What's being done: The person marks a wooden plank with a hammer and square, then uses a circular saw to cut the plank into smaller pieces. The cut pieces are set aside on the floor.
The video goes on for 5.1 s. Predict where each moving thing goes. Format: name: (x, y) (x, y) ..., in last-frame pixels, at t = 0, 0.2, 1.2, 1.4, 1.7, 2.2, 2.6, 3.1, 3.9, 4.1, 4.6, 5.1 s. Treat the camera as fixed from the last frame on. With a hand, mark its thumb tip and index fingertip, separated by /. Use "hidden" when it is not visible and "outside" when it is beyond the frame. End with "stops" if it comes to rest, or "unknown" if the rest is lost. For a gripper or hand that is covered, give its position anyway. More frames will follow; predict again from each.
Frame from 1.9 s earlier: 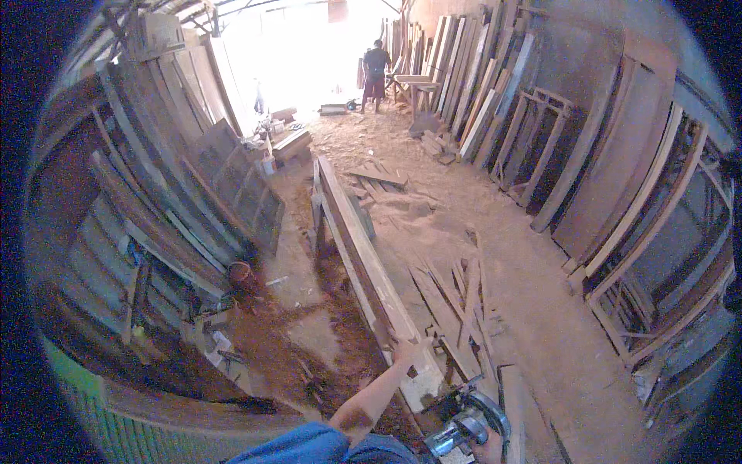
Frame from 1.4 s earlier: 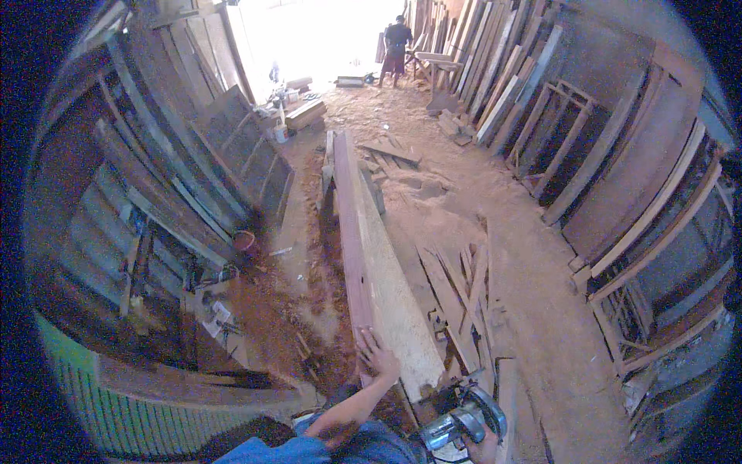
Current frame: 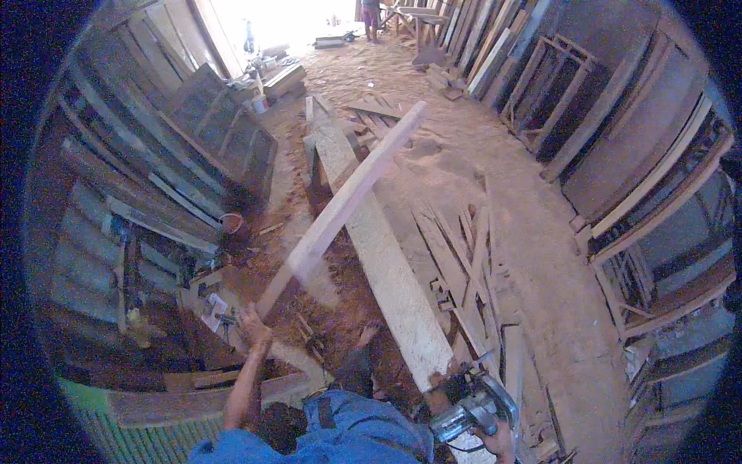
circular saw: (478, 408) (478, 410) (527, 383) (530, 369) (517, 345) (504, 341) (492, 378) (484, 373) (471, 375) stops
long wooden plank: (336, 211) (336, 205) (368, 225) (365, 222) (367, 218) (369, 207) (393, 242) stops
left hand: (272, 329)/(256, 309) (287, 289)/(267, 272) (364, 203)/(331, 200) (376, 216)/(342, 203) (376, 214)/(347, 201) (364, 175)/(339, 162) (347, 214)/(345, 212) (445, 344)/(437, 339) (433, 358)/(430, 337) (433, 357)/(428, 340) (442, 350)/(432, 340) (442, 346)/(432, 341)
right hand: (473, 431)/(480, 421) (476, 428)/(490, 412) (524, 425)/(560, 418) (527, 417)/(567, 407) (524, 391)/(565, 381) (510, 358)/(549, 355) (490, 400)/(517, 395) (483, 399)/(494, 387) (465, 411)/(479, 391) (465, 413)/(476, 391) (467, 413)/(475, 392) (472, 405)/(478, 393)

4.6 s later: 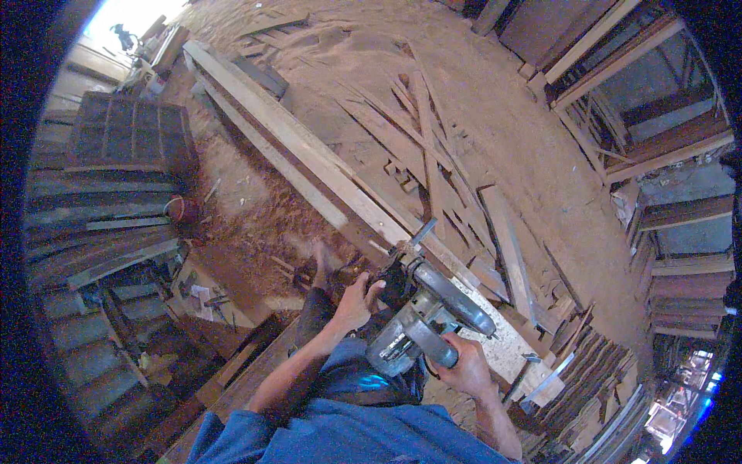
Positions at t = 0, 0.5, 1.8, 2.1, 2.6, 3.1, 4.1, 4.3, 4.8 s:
left hand: (385, 290)/(373, 277) (383, 285)/(373, 278) (380, 280)/(372, 275) (379, 280)/(372, 275) (375, 277)/(367, 277) (373, 276)/(369, 272) (375, 276)/(370, 275) stops
right hand: (431, 366)/(436, 338) (433, 358)/(437, 342) stops

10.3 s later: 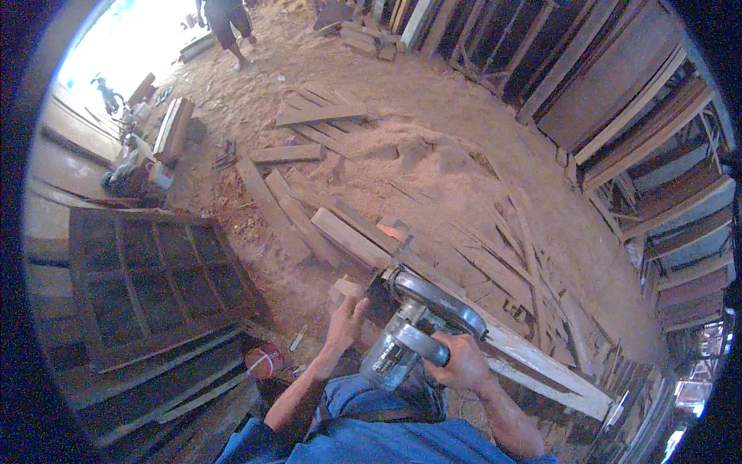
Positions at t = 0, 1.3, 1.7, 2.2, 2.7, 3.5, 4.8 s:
circular saw: (414, 325) (412, 323) (408, 321) (404, 318) (395, 319) (406, 333) (611, 455)
left hand: (365, 301)/(359, 303) (358, 299)/(355, 303) (355, 297)/(352, 299) (347, 294)/(344, 295) (337, 288)/(333, 288) (315, 278)/(310, 274) (616, 433)/(612, 427)
right hand: (428, 359)/(431, 346) (418, 367)/(425, 346) (417, 367)/(422, 345) (410, 364)/(414, 342) (396, 355)/(400, 336) (406, 392)/(409, 351) outside

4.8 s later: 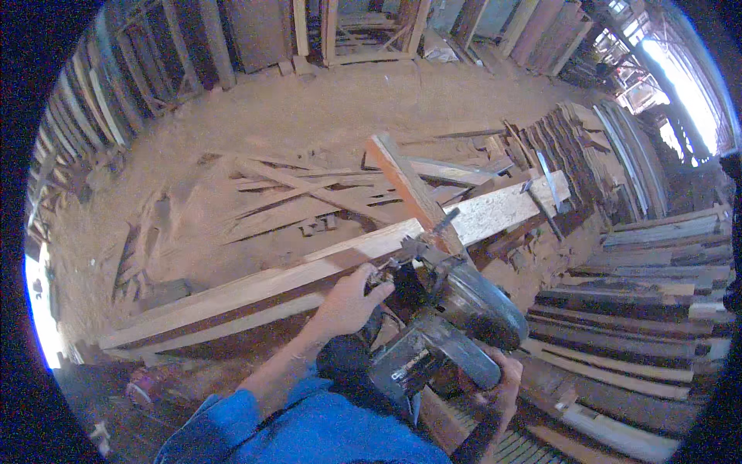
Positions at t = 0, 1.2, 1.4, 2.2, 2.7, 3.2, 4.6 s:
circular saw: (446, 325) (443, 203) (436, 204) (434, 203) (436, 205) hidden hidden
left hand: (389, 287)/(375, 284) (465, 238)/(425, 235) (458, 231)/(416, 232) (461, 225)/(418, 232) (451, 232)/(419, 232) unknown
right hand: (456, 380)/(474, 351) (462, 214)/(451, 202) (456, 218)/(447, 204) (469, 176)/(468, 182) (476, 179)/(471, 182) (466, 182)/(465, 189) (469, 180)/(474, 189)

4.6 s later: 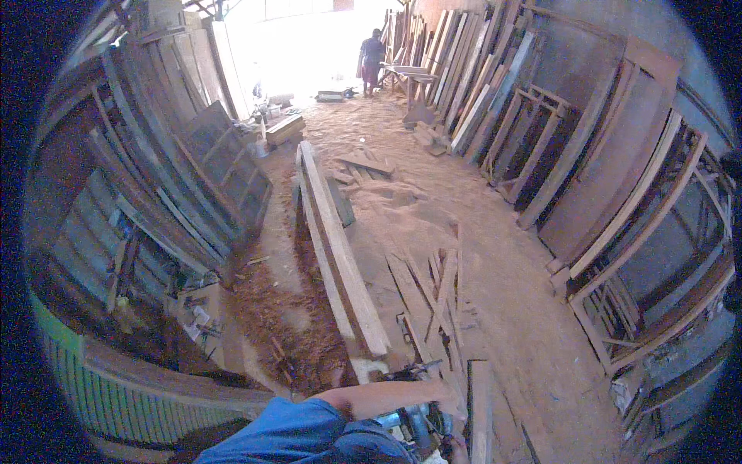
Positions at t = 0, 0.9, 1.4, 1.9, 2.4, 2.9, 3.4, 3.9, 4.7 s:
right hand: (451, 436)/(442, 443) (446, 437)/(440, 441) (445, 437)/(438, 439) (449, 434)/(442, 437) (449, 435)/(445, 437) (433, 444)/(437, 440) (431, 443)/(436, 435) (425, 450)/(434, 443) (408, 427)/(414, 421)

